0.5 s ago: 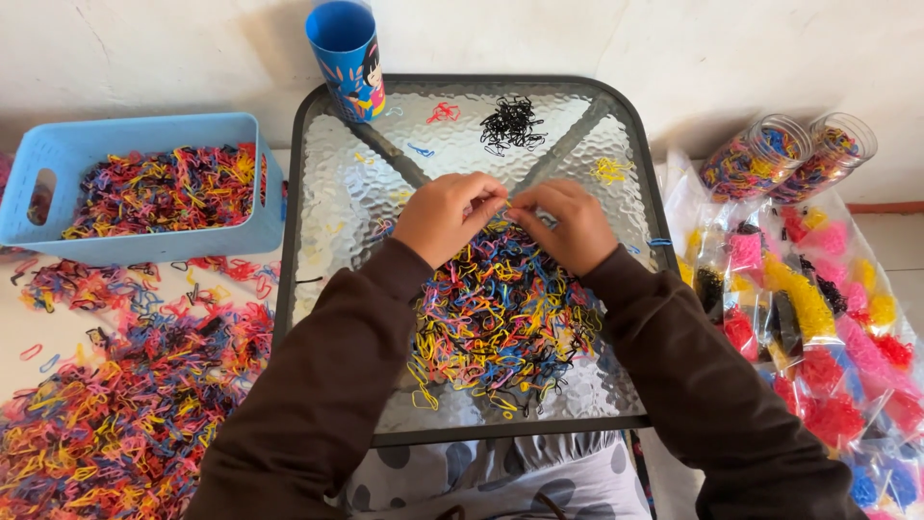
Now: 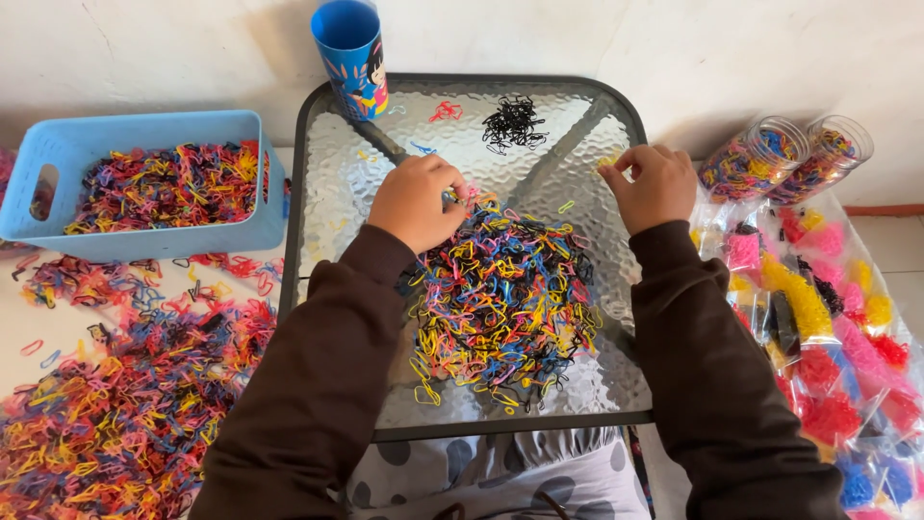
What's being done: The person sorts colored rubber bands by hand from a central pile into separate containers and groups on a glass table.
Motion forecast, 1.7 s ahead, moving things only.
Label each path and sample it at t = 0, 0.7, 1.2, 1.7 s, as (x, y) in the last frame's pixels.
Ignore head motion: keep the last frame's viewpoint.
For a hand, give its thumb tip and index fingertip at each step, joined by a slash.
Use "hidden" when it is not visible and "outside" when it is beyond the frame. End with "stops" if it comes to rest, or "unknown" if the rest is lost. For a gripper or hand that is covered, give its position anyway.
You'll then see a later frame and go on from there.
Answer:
small yellow rubber band: hidden hidden (507, 197) (609, 145)
left hand: (453, 204)/(458, 202) (445, 194)/(445, 193) (495, 202)/(497, 201) (512, 235)/(513, 214)
right hand: (606, 170)/(622, 168) (552, 182)/(551, 179) (511, 215)/(515, 197) (611, 154)/(623, 155)

